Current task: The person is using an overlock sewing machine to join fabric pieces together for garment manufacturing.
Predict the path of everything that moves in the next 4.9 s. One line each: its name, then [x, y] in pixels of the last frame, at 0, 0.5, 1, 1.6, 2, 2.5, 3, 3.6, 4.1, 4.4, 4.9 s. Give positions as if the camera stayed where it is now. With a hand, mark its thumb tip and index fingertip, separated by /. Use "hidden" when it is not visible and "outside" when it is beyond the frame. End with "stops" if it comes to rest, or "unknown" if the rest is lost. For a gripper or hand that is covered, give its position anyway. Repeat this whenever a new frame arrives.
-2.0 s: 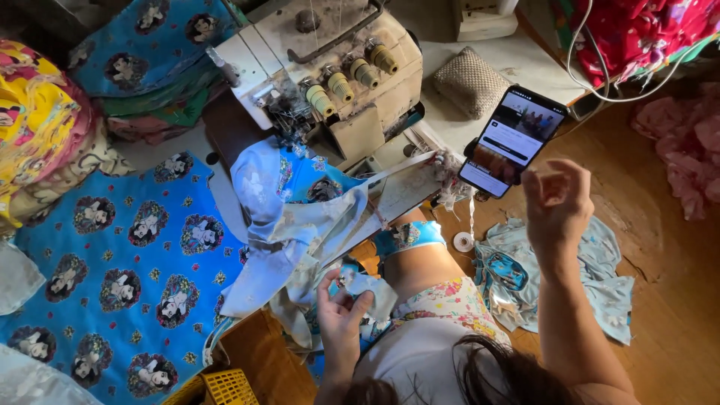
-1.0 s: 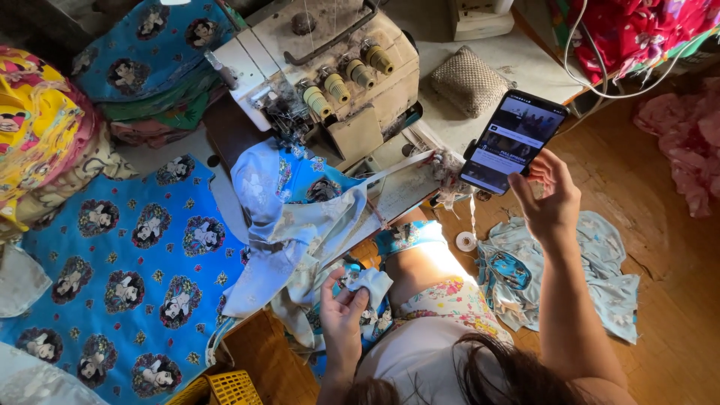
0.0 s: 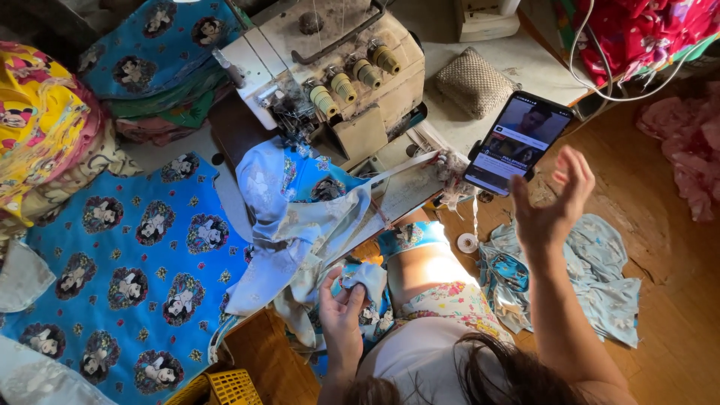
blue printed neckband strip: [364, 279] [359, 271] [383, 347] [398, 333] [435, 241] [433, 316] [375, 221] [332, 206] [299, 177] [303, 165] [304, 164]
left hand: [357, 289]/[340, 271] [358, 288]/[333, 263] [335, 334]/[341, 308] [362, 327]/[365, 321] [411, 251]/[412, 252] [368, 291]/[373, 290] [324, 275]/[315, 276] [323, 239]/[283, 250] [269, 172]/[267, 185] [283, 151]/[266, 150] [264, 137]/[249, 121]
right hand: [510, 179]/[549, 158] [370, 281]/[375, 270] [433, 319]/[407, 310] [453, 320]/[447, 318] [467, 221]/[465, 216] [512, 315]/[505, 311] [428, 253]/[422, 242] [371, 227]/[399, 214] [328, 185]/[332, 188] [326, 182]/[323, 170] [309, 167]/[297, 162]

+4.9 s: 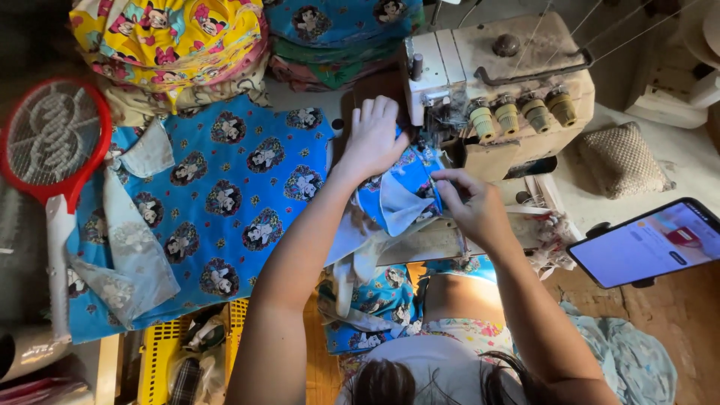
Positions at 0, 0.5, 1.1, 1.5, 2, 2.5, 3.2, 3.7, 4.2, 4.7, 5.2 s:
blue printed neckband strip: [431, 180] [398, 196] [420, 192] [421, 231] [444, 235] [424, 252] [417, 265] [424, 235] [442, 202] [416, 191] [433, 206]
partly sewn blue printed shirt: [388, 208] [375, 209] [378, 220] [382, 219] [383, 214] [385, 215] [392, 216] [387, 216] [396, 201] [380, 198] [379, 192]
left hand: [403, 137]/[396, 117] [365, 199]/[364, 196] [384, 202]/[388, 196] [395, 227]/[395, 225] [389, 186]/[387, 177] [414, 286]/[406, 280] [400, 304]/[384, 288] [414, 272]/[393, 265] [412, 209]/[396, 204] [391, 199]/[379, 182] [410, 210]/[425, 194]
right hand: [441, 188]/[431, 178] [415, 223]/[413, 212] [452, 212]/[448, 197] [450, 229]/[443, 223] [471, 325]/[466, 314] [411, 264]/[404, 256] [428, 284]/[421, 275] [446, 235]/[435, 232] [457, 267]/[443, 262] [438, 202]/[431, 196] [456, 242]/[448, 242]

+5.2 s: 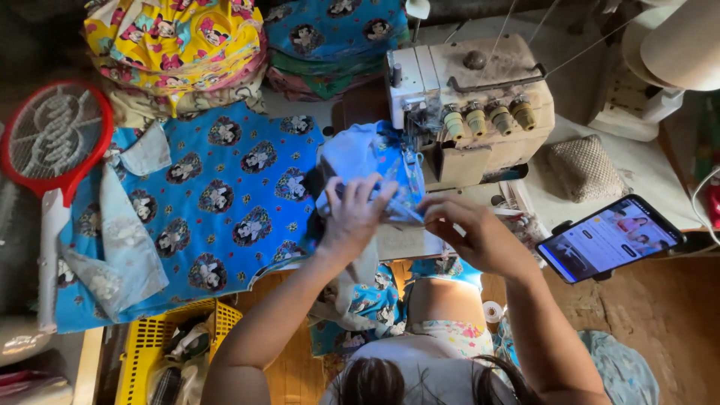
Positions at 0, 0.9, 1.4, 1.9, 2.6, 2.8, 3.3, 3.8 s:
blue printed neckband strip: [407, 197] [367, 225] [344, 221] [346, 219] [367, 221] [409, 219] [401, 186] [414, 191]
partly sewn blue printed shirt: [362, 191] [369, 222] [357, 230] [359, 229] [364, 222] [374, 205] [360, 194] [369, 197]
left hand: [389, 203]/[401, 187] [336, 233]/[310, 234] [325, 251]/[312, 258] [337, 256]/[312, 263] [372, 256]/[347, 248] [398, 230]/[390, 203] [362, 175]/[365, 159] [414, 227]/[392, 207]
right hand: [425, 227]/[419, 226] [425, 225]/[405, 228] [367, 231]/[364, 233] [360, 228]/[362, 232] [390, 213]/[381, 209] [438, 237]/[433, 234] [418, 213]/[411, 207] [418, 233]/[406, 228]

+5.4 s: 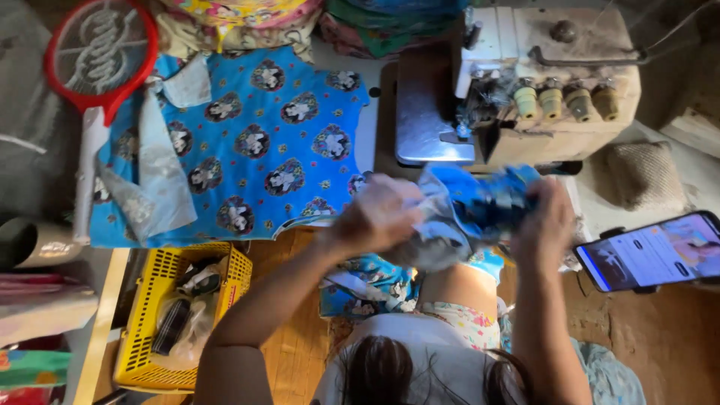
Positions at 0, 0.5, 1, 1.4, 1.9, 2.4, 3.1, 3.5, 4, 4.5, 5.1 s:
partly sewn blue printed shirt: [467, 211] [544, 303] [618, 390] stops
blue printed shirt panel: [248, 146] [248, 145] [284, 141] [247, 241] [466, 276] [333, 163] [339, 184] [339, 184] [339, 184] [419, 209] [417, 212]
blue printed shirt panel: [369, 287] [369, 287] [369, 287] [369, 287] [369, 287] [369, 287] [366, 289] [356, 279] [329, 286] [339, 200] [330, 182]
left hand: [421, 223]/[425, 215] [341, 82]/[356, 74] [269, 75]/[270, 64] [397, 281]/[407, 293] [345, 297]/[346, 299] [435, 191]/[443, 148] [367, 275]/[365, 279] [347, 257]/[353, 257] [243, 236]/[242, 225] [384, 114]/[393, 112] [448, 162]/[458, 132]

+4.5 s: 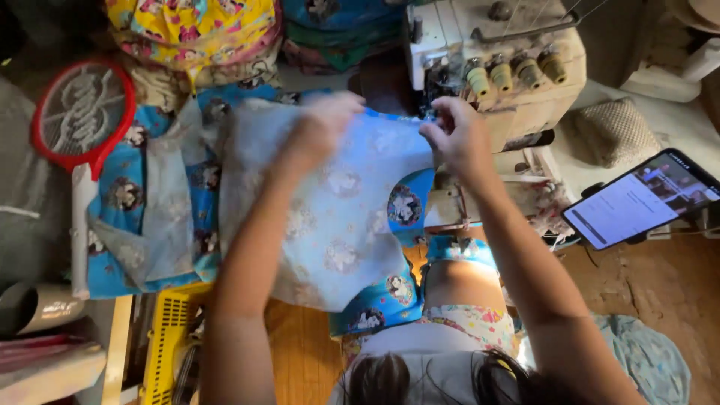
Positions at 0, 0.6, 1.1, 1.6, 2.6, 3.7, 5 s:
blue printed shirt panel: [403, 200] [402, 204] [402, 175] [294, 201] [371, 141] [362, 125] [440, 185]
blue printed shirt panel: [321, 202] [309, 186] [303, 187] [348, 210] [336, 198] [321, 184] [457, 218]
left hand: [348, 113]/[357, 110] [417, 146]/[421, 117] [391, 116]/[381, 91] [449, 200]/[466, 185] [426, 151]/[420, 148] [417, 142]/[422, 119] [381, 294]/[382, 285]
right hand: [421, 128]/[433, 104] [442, 157]/[439, 174] [435, 140]/[432, 167] [488, 146]/[472, 160] [441, 171]/[443, 155] [436, 153]/[439, 167] [662, 160]/[646, 166]

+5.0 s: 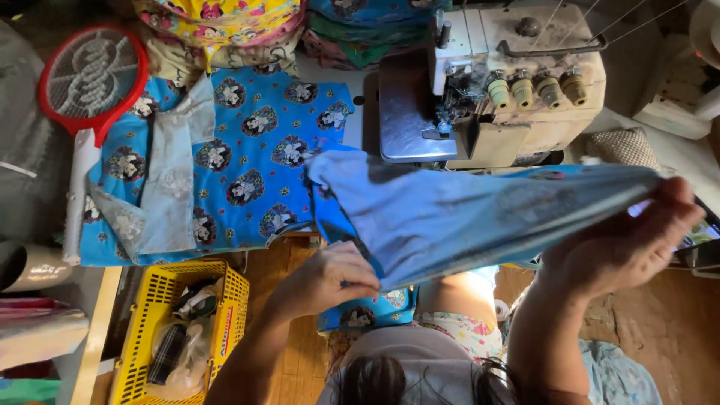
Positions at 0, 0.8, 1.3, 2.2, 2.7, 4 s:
blue printed shirt panel: [450, 197] [382, 208] [393, 180] [397, 174] stops
blue printed shirt panel: [461, 231] [397, 300] [392, 275] [400, 284] stops
blue printed sleeve piece: [371, 7] [371, 7] [371, 7] outside outside [390, 207]
left hand: [378, 298]/[379, 290] [400, 106]/[398, 78] [410, 88]/[413, 74] outside outside [417, 139]/[418, 130]
right hand: [675, 198]/[657, 202] [480, 283]/[467, 275] [463, 246]/[464, 241] [695, 228]/[700, 231] outside [426, 235]/[427, 213]

